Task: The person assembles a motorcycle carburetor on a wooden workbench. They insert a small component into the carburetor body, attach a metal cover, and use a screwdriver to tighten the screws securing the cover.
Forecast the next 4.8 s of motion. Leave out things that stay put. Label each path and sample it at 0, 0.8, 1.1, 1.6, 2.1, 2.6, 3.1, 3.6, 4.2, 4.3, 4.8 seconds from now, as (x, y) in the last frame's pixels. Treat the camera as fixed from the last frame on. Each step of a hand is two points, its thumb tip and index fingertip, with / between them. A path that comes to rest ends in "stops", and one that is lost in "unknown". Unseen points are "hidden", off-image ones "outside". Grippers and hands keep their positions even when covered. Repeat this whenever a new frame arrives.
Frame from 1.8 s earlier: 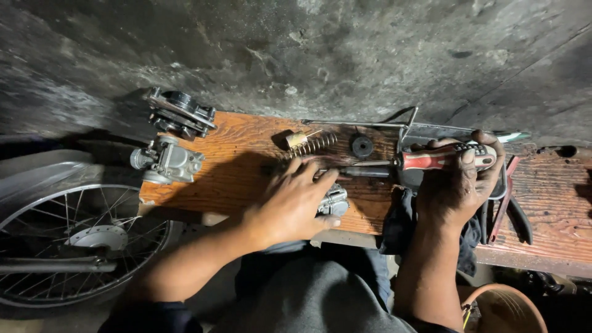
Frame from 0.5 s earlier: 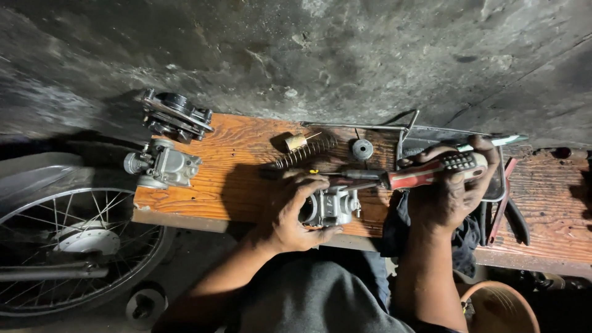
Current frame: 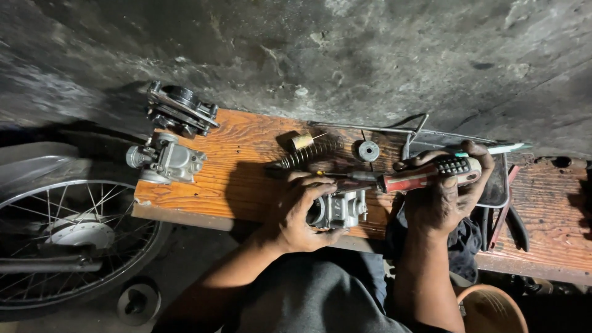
right hand: (451, 181)/(468, 151) (455, 209)/(497, 148) (448, 193)/(497, 146) (466, 199)/(500, 150) (484, 200)/(491, 158) (494, 205)/(494, 159) (471, 199)/(492, 170) (473, 204)/(496, 166) (501, 168)/(468, 176) (479, 212)/(496, 159) (471, 207)/(502, 162)

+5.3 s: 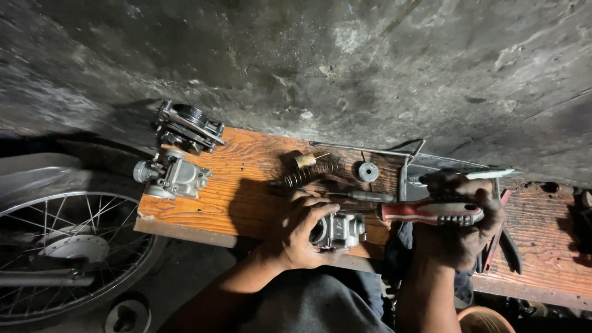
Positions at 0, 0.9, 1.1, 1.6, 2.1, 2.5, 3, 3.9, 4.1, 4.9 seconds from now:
right hand: (470, 234)/(483, 200) (455, 219)/(480, 186) (452, 218)/(473, 188) (452, 215)/(474, 179) (454, 223)/(483, 172) (453, 215)/(477, 176) (452, 216)/(479, 192) (451, 202)/(460, 182) (453, 204)/(452, 191) (446, 204)/(463, 175)

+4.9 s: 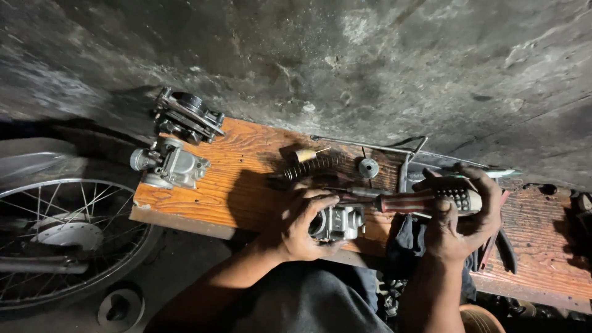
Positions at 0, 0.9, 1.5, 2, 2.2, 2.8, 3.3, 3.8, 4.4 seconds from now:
red and white handled screwdriver: (413, 203) (410, 200) (411, 200) (412, 203) (412, 201) (412, 207) (412, 206) (414, 211) (424, 180)
right hand: (447, 201)/(464, 173) (438, 206)/(459, 179) (431, 205)/(454, 182) (434, 212)/(460, 184) (431, 209)/(459, 181) (434, 219)/(460, 190) (437, 218)/(460, 185) (439, 225)/(467, 194) (453, 199)/(476, 174)

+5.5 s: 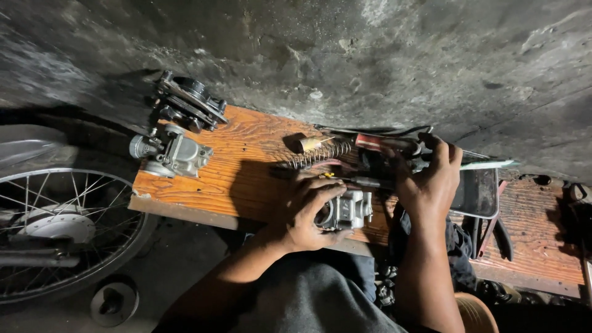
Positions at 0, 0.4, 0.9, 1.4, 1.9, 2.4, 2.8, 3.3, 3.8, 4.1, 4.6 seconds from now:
silver carburetor body: (343, 210) (342, 206) (339, 213) (325, 213) (331, 208) (332, 202) (328, 203) (352, 196) (354, 185) (360, 182) (360, 185)
left hand: (353, 232)/(344, 190) (351, 229)/(340, 182) (335, 231)/(328, 189) (329, 231)/(322, 195) (338, 216)/(345, 186) (335, 223)/(336, 167) (327, 225)/(310, 172) (353, 220)/(357, 165) (341, 205)/(352, 150) (355, 214)/(357, 151) (356, 213)/(354, 157)
right hand: (394, 153)/(427, 137) (396, 163)/(422, 142) (393, 174)/(410, 146) (378, 189)/(400, 161) (341, 232)/(354, 188) (340, 229)/(353, 192) (336, 232)/(354, 191) (334, 221)/(371, 167) (330, 218)/(373, 176) (338, 217)/(371, 180) (341, 223)/(367, 187)

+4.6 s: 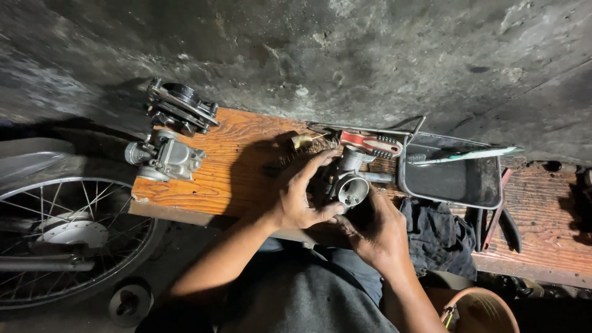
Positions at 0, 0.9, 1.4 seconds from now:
left hand: (346, 209)/(341, 152) (297, 147)/(297, 129) (288, 150)/(288, 132)
right hand: (333, 219)/(358, 182) (350, 211)/(371, 175) (354, 205)/(373, 179)

